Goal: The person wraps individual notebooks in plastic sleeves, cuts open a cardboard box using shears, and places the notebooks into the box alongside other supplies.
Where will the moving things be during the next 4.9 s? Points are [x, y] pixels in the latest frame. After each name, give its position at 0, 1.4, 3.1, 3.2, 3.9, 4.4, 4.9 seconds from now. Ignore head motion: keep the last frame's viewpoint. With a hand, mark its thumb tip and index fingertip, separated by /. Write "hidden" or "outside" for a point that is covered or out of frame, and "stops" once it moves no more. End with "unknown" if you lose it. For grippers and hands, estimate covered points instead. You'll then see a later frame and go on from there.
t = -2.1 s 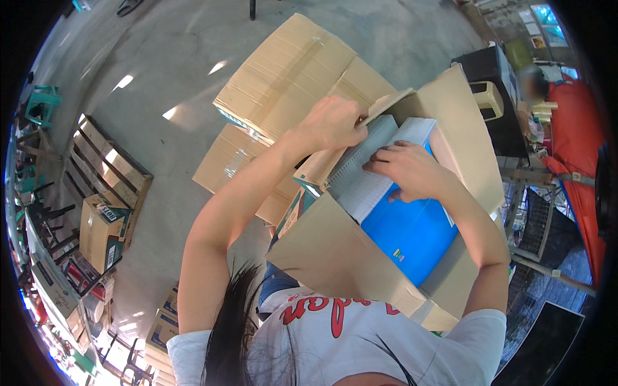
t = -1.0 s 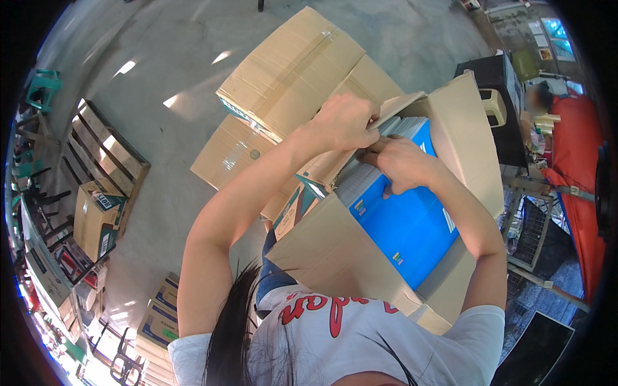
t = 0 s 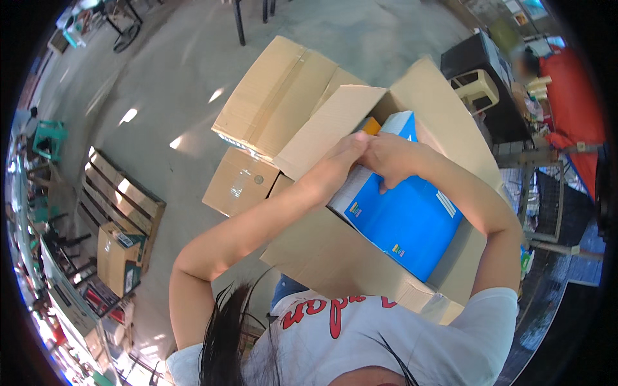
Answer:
stack of blue notebooks: [379, 176] [460, 244] [483, 301] [484, 300] [524, 261] stops
left hand: [365, 134]/[375, 139] [445, 338]/[430, 282] [485, 284]/[483, 284] [486, 289]/[483, 285] [526, 260]/[518, 251] [519, 261]/[515, 250] [489, 291]/[483, 285]
right hand: [378, 187]/[355, 161] [463, 334]/[456, 298] [484, 309]/[485, 302] [483, 308]/[484, 301] [529, 265]/[523, 259] [529, 259]/[528, 258] [540, 299]/[540, 296]

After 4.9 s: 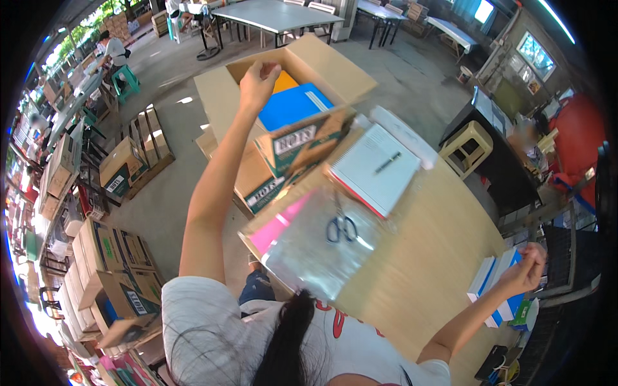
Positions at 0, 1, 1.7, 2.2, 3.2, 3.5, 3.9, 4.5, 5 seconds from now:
stack of blue notebooks: [294, 106] [291, 116] [292, 123] [291, 114] [294, 122] [298, 121] stops
open cardboard box: [290, 108] [285, 109] stops
left hand: [281, 69]/[275, 66] [246, 96]/[246, 90] [245, 96]/[246, 88] [245, 93]/[245, 82] [277, 96]/[286, 102] [285, 100]/[290, 109] [295, 106]/[297, 116] [295, 102]/[296, 110] [297, 101]/[301, 108]
right hand: [534, 250]/[533, 244] [283, 105]/[274, 89] [283, 116]/[280, 107] [282, 109]/[281, 98] [282, 116]/[280, 108] [286, 112]/[285, 103] stops

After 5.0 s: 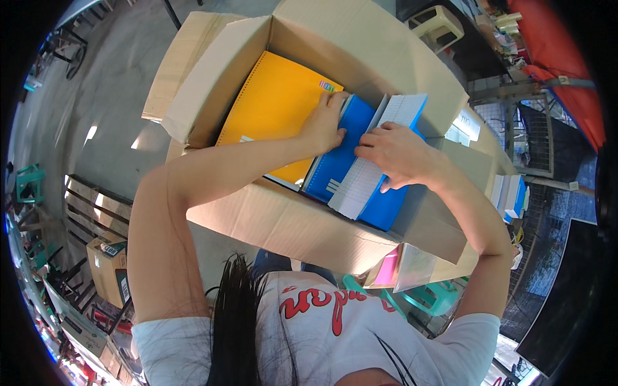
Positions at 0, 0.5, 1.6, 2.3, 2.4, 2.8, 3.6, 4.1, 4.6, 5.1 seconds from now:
stack of blue notebooks: [379, 164] [369, 158] [483, 303] [469, 299] [482, 289] [532, 232] [516, 197] [524, 200] stops
left hand: [351, 122]/[348, 120] [364, 133]/[352, 143] [468, 325]/[471, 295] [481, 281]/[471, 282] [492, 270]/[486, 270] [546, 219]/[543, 214] [525, 182]/[519, 177] [523, 224]/[525, 209] [412, 316]/[406, 301] [340, 311]/[323, 297]
right hand: [386, 183]/[366, 154] [449, 196]/[458, 153] [461, 342]/[467, 319] [473, 322]/[473, 313] [484, 312]/[485, 302] [526, 253]/[526, 246] [519, 217]/[515, 213] [511, 228]/[504, 222] [434, 306]/[427, 305] [380, 320]/[374, 313]

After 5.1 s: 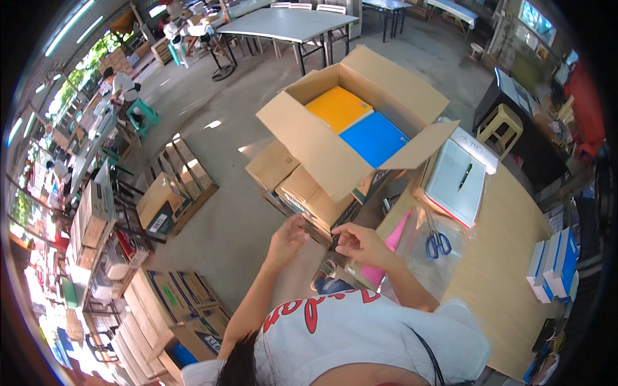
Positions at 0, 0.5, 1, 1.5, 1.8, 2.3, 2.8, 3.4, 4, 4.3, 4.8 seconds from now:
stack of orange notebooks: [338, 108] [338, 108] [338, 123] [336, 117] [339, 117] [338, 120] [341, 125] [344, 127] [340, 114] stops
open cardboard box: [355, 127] [352, 132] [350, 136] [343, 124] [339, 118] [331, 108] [343, 130] stops
left hand: [310, 238]/[304, 216] [305, 80]/[297, 64] [316, 86]/[314, 88] [311, 84]/[314, 88] [311, 85]/[314, 88] [314, 82]/[317, 83] [333, 115]/[331, 120] [319, 137]/[321, 138] [325, 106]/[328, 114] stops
right hand: [339, 248]/[336, 231] [350, 123]/[358, 109] [325, 120]/[314, 111] [328, 114]/[317, 107] [330, 115]/[318, 107] [331, 116]/[322, 110] [333, 113]/[324, 106] [332, 112]/[322, 104] [336, 107]/[325, 98] stops

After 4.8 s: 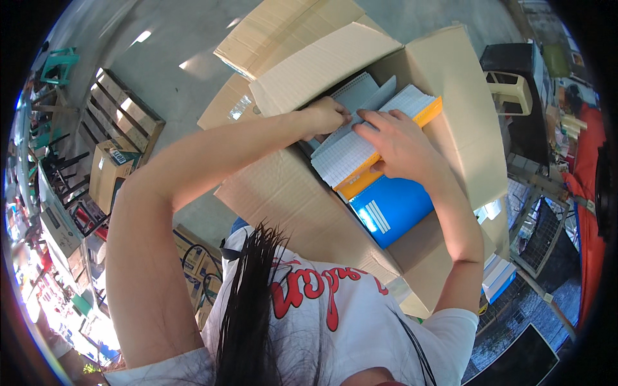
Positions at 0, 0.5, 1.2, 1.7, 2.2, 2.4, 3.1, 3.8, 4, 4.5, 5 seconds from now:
stack of orange notebooks: [375, 140] [375, 141] [376, 140] [377, 143] [380, 144] [380, 142] [375, 140] [366, 139] [367, 131] [409, 154] [389, 337]
left hand: [355, 119]/[352, 123] [348, 120]/[345, 123] [353, 118]/[352, 120] [353, 123]/[352, 125] [365, 117]/[359, 127] [366, 113]/[358, 126] [347, 109]/[347, 113] [370, 84]/[374, 111] [369, 122]/[359, 122] [393, 162]/[399, 126] [372, 336]/[384, 310]
right hand: [376, 157]/[364, 132] [381, 165]/[362, 132] [376, 162]/[362, 132] [385, 165]/[362, 132] [392, 169]/[364, 130] [392, 168]/[364, 129] [381, 159]/[362, 124] [385, 152]/[390, 116] [382, 172]/[396, 145] [441, 191]/[439, 164] [386, 368]/[396, 329]

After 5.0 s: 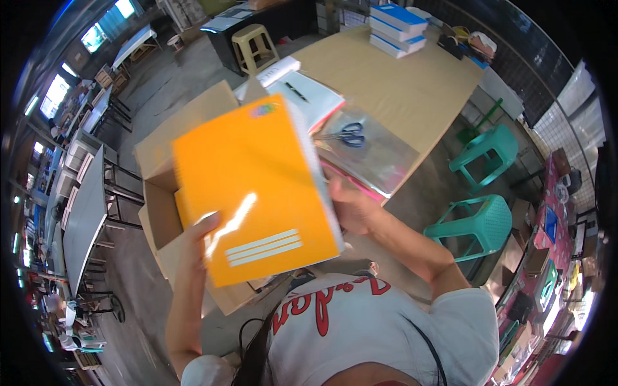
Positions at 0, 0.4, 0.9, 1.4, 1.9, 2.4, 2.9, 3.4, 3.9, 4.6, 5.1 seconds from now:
stack of orange notebooks: [256, 191] [446, 205] [477, 200] [471, 133] [460, 113] [449, 97] [444, 93] [440, 81] [432, 84] [403, 18] [412, 23]
single blue notebook: hidden [421, 196] [470, 179] [463, 90] [465, 77] [445, 111] [445, 109] [450, 89] [443, 87] [392, 3] [400, 6]
left hand: [217, 218]/[228, 202] [459, 216]/[448, 194] [503, 183]/[493, 174] [474, 80]/[469, 81] [451, 50]/[444, 53] [439, 91]/[432, 79] [438, 106]/[437, 111] [446, 77]/[433, 67] [424, 69]/[409, 64] outside/[381, 4] [386, 3]/[371, 15]
right hand: [331, 182]/[304, 173] [473, 228]/[461, 217] [494, 220]/[484, 206] [496, 135]/[484, 128] [471, 110]/[461, 108] [461, 107]/[457, 112] [478, 102]/[467, 117] [461, 83]/[455, 76] [445, 63]/[437, 61] outside outside

